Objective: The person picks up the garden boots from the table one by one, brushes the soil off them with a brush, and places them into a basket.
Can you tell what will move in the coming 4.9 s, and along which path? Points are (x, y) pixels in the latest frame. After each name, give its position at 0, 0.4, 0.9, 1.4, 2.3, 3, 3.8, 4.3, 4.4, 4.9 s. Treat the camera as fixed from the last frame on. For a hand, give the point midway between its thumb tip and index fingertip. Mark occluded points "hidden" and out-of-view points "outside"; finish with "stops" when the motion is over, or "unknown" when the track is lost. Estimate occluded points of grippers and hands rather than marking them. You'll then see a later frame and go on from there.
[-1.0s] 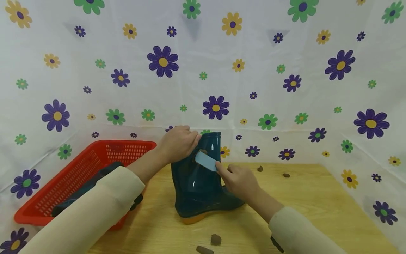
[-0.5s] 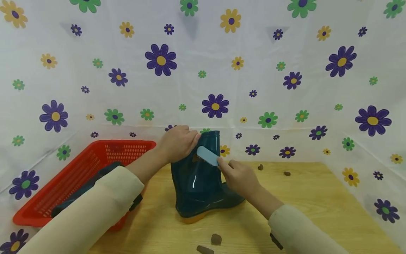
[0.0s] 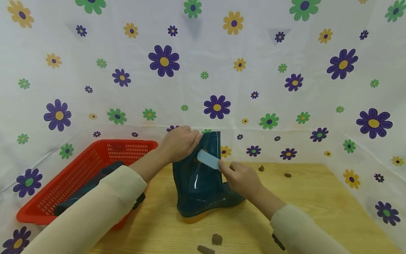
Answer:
dark teal rubber boot: (202, 183) (202, 183) (202, 183) (201, 183) (199, 181) (200, 181) (199, 178) (199, 178) (199, 177) (198, 163)
light blue brush: (212, 162) (212, 157) (215, 156) (218, 154) (216, 162) (217, 165) (225, 162) (227, 161) stops
left hand: (193, 139) (194, 140) (192, 139) (192, 139) (189, 139) (188, 139) (189, 137) (190, 140) (190, 140) (187, 130)
right hand: (212, 164) (213, 161) (216, 160) (217, 161) (216, 165) (218, 162) (226, 162) (227, 162) stops

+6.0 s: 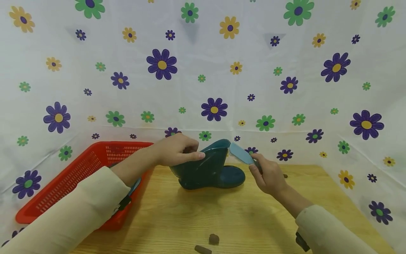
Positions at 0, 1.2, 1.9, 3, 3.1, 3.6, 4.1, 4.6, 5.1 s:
dark teal rubber boot: (203, 169) (203, 215) (203, 215) (197, 201) stops
light blue brush: (244, 155) (242, 165) (243, 175) (254, 168) (252, 170) (247, 171) (241, 169) (238, 168) (240, 170)
left hand: (191, 156) (189, 169) (203, 183) (195, 166) (195, 166) (192, 169) stops
right hand: (241, 160) (239, 168) (242, 177) (250, 175) (251, 176) (244, 177) (239, 176) (235, 175) (239, 176)

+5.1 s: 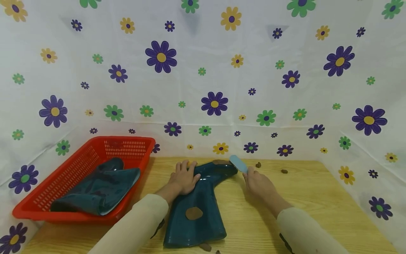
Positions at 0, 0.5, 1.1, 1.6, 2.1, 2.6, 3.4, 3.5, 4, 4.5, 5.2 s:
light blue brush: (240, 166) (244, 170) (245, 167) (249, 164) (234, 160) (213, 171) (224, 162) (225, 159) (229, 180) (223, 178) (225, 174)
right hand: (239, 172) (244, 175) (244, 173) (246, 170) (232, 166) (216, 172) (223, 167) (224, 166) (228, 177) (224, 176) (224, 174)

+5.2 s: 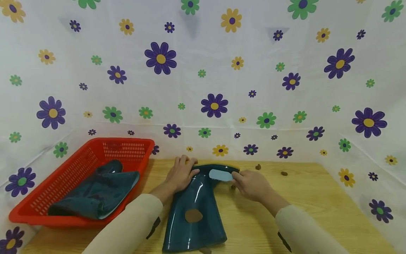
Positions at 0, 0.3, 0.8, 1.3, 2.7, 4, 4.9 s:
dark teal rubber boot: (196, 199) (199, 186) (196, 181) (194, 187) stops
light blue brush: (224, 176) (226, 174) (228, 171) (208, 189) (193, 206) (203, 200) (205, 198)
left hand: (192, 163) (186, 150) (181, 148) (179, 163) (179, 167) stops
right hand: (223, 177) (226, 175) (228, 173) (208, 187) (197, 196) (205, 195) (207, 193)

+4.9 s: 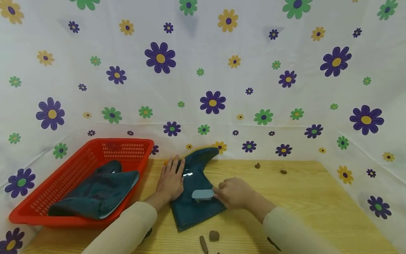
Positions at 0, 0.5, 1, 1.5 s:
left hand: (179, 165) (179, 165) (179, 157) (184, 149)

